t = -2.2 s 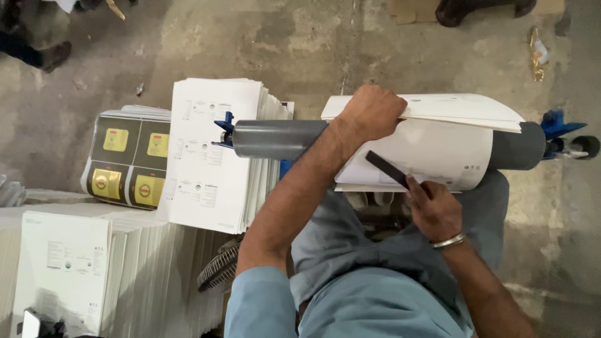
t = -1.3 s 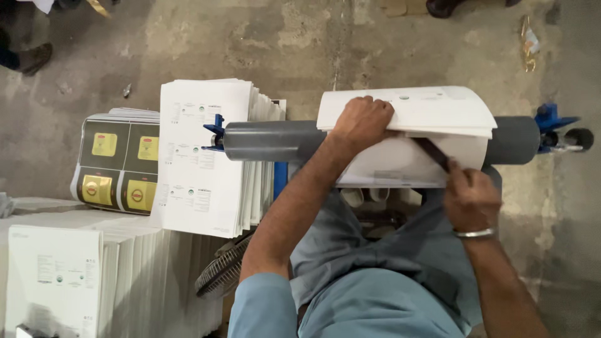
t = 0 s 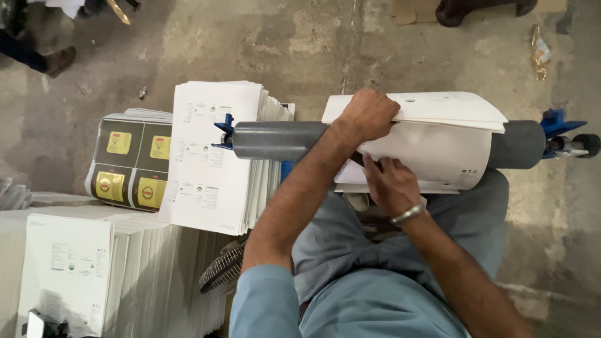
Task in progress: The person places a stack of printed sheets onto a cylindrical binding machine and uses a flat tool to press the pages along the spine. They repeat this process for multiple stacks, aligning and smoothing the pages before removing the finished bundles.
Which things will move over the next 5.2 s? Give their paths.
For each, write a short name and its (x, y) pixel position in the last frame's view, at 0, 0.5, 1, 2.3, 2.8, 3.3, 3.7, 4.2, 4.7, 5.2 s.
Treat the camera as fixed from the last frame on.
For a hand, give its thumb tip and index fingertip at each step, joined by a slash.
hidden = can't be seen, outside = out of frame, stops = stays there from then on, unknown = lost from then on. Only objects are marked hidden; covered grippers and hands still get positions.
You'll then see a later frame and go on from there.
flat dark knife: (362, 161) (424, 149) (462, 146) (439, 154) (460, 141) (396, 166) (360, 166) (460, 160) (452, 161) (369, 161)
bundle of white printed sheets: (420, 108) (412, 105) (416, 97) (417, 111) (416, 95) (431, 103) (420, 111) (414, 111) (413, 97) (423, 105)
roll of white printed sheets: (420, 155) (409, 153) (413, 147) (414, 160) (410, 146) (419, 149) (420, 156) (412, 162) (411, 149) (417, 148)
left hand: (384, 119)/(385, 118) (395, 130)/(383, 117) (384, 106)/(384, 106) (394, 128)/(388, 117) (388, 103)/(386, 104) (391, 118)/(388, 115) (386, 125)/(385, 121) (399, 149)/(387, 115) (384, 106)/(384, 105) (390, 118)/(388, 114)
right hand: (368, 172)/(366, 154) (448, 167)/(447, 160) (477, 174)/(483, 161) (459, 171)/(458, 157) (474, 170)/(480, 157) (415, 188)/(415, 169) (376, 179)/(371, 161) (469, 174)/(478, 165) (464, 186)/(473, 173) (384, 177)/(383, 160)

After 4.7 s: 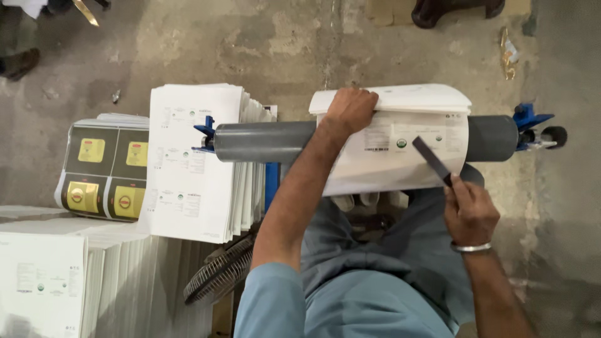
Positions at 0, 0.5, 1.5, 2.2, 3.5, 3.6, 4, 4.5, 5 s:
flat dark knife: (434, 161) (354, 163) (435, 136) (353, 166) (415, 159) (400, 165) (348, 160) (409, 143) (441, 133)
bundle of white printed sheets: (394, 99) (404, 106) (397, 98) (403, 110) (396, 101) (401, 106) (400, 101) (394, 103) (396, 97)
left hand: (366, 108)/(366, 107) (372, 121)/(370, 116) (368, 108)/(370, 106) (372, 118)/(370, 116) (370, 111)/(369, 109) (372, 118)/(370, 116) (379, 115)/(369, 109) (375, 125)/(368, 113) (366, 105)/(368, 102)
right hand: (446, 185)/(454, 172) (370, 180)/(367, 163) (451, 164)/(457, 153) (369, 181)/(367, 165) (431, 182)/(437, 170) (418, 188)/(422, 174) (362, 176)/(361, 159) (426, 160)/(429, 150) (457, 158)/(464, 148)

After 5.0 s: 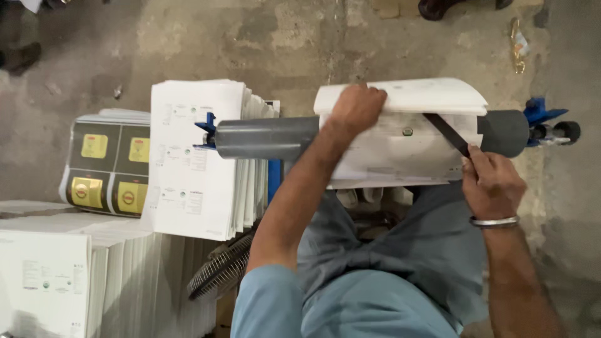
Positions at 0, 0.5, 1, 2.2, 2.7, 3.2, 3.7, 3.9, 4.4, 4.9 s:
flat dark knife: (450, 135) (406, 166) (356, 161) (415, 169) (348, 167) (458, 154) (467, 148) (436, 161) (347, 163) (407, 151)
bundle of white printed sheets: (404, 97) (413, 109) (407, 110) (409, 110) (403, 104) (398, 110) (401, 92) (401, 101) (403, 104) (400, 107)
left hand: (372, 104)/(375, 101) (374, 120)/(376, 119) (372, 122)/(375, 119) (374, 121)/(376, 118) (371, 119)/(374, 117) (385, 145)/(373, 110) (373, 101)/(375, 102) (370, 113)/(373, 112) (372, 118)/(372, 117) (380, 131)/(373, 112)
right hand: (467, 161)/(474, 151) (425, 190)/(428, 175) (367, 171)/(364, 155) (434, 190)/(438, 177) (366, 175)/(359, 161) (466, 169)/(472, 160) (479, 178)/(488, 169) (451, 186)/(460, 176) (363, 174)/(357, 158) (423, 170)/(426, 157)

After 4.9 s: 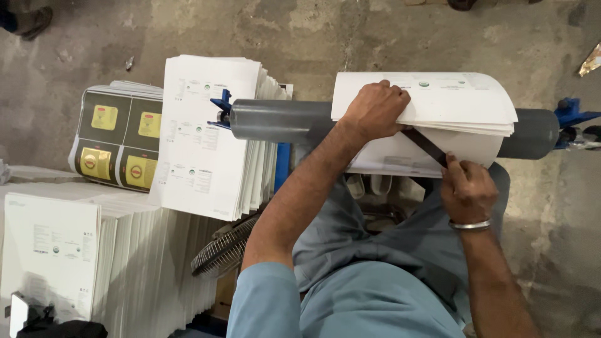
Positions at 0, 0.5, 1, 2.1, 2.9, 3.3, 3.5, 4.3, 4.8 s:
flat dark knife: (427, 146) (432, 142) (469, 142) (419, 140) (495, 187) hidden hidden hidden hidden
bundle of white printed sheets: (424, 100) (429, 98) (426, 96) (425, 98) (423, 103) (429, 135) (429, 151) (438, 192) (456, 196)
roll of white printed sheets: (421, 151) (421, 149) (421, 146) (421, 149) (418, 154) hidden hidden hidden (421, 88)
left hand: (401, 124)/(395, 104) (412, 123)/(396, 106) (393, 101)/(396, 97) (399, 115)/(396, 100) (394, 112)/(395, 102) (402, 174)/(407, 148) (411, 204)/(415, 181) (344, 128)/(351, 132) (387, 236)/(390, 228)
right hand: (442, 167)/(447, 154) (448, 164)/(453, 150) (479, 168)/(490, 158) (436, 157)/(438, 146) (487, 205)/(464, 206) (459, 169)/(429, 160) (448, 191)/(447, 175) (478, 256)/(474, 243) (553, 249)/(546, 239)

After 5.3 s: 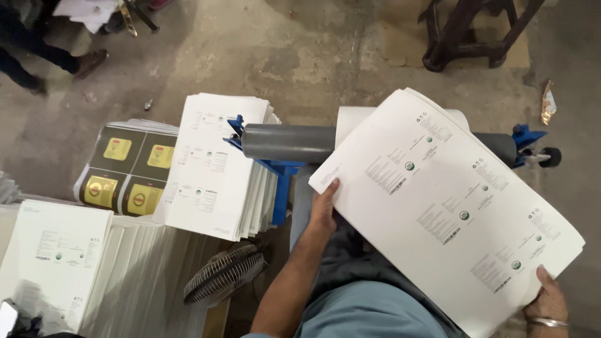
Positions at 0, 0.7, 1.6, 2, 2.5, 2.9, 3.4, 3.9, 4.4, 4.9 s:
flat dark knife: hidden hidden hidden (391, 120) (443, 126) (485, 131) (582, 173) hidden hidden hidden
bundle of white printed sheets: (448, 208) (407, 211) (428, 177) (392, 175) (398, 177) (402, 175) (427, 177) (413, 174) (420, 179) (420, 183)
left hand: (334, 182)/(335, 176) (309, 168)/(309, 166) (328, 185)/(317, 176) (340, 195)/(326, 187) (335, 199)/(323, 192) (332, 194)/(322, 187) (328, 189)/(316, 179) (359, 207)/(340, 137) (430, 189)/(436, 152) (418, 182)/(408, 122)
right hand: (536, 260)/(528, 259) (500, 221)/(491, 223) (520, 210)/(521, 186) (360, 156)/(392, 128) (399, 171)/(436, 136) (441, 173)/(480, 136) (536, 197)/(558, 190) (478, 205)/(478, 201) (465, 203)/(464, 198) (469, 209)/(468, 204)

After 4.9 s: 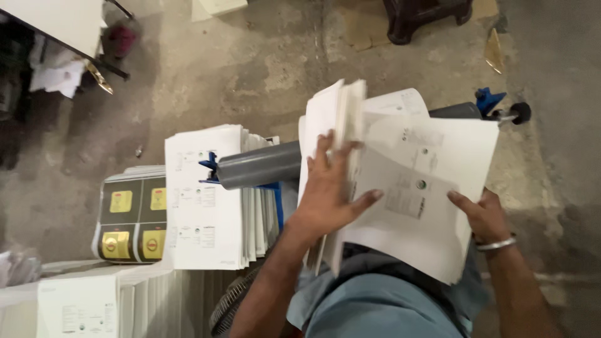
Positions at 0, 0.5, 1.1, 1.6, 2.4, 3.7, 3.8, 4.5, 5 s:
bundle of white printed sheets: (390, 186) (381, 175) (373, 181) (369, 183) (391, 128) (328, 146) (306, 143) (118, 179) (198, 197)
left hand: (376, 196)/(352, 139) (321, 183)/(319, 146) (287, 170)/(279, 143) (258, 199)/(254, 184) (267, 162)/(251, 149) (261, 210)/(250, 203) (250, 220)/(241, 213) (156, 246)/(155, 246) (214, 250)/(214, 251)
right hand: (450, 194)/(450, 187) (450, 197)/(449, 194) (449, 204)/(447, 203) (477, 192)/(479, 187) (514, 145)/(531, 130) (377, 120)/(386, 108) (354, 121)/(363, 108) (167, 100)/(173, 78) (273, 88)/(286, 89)

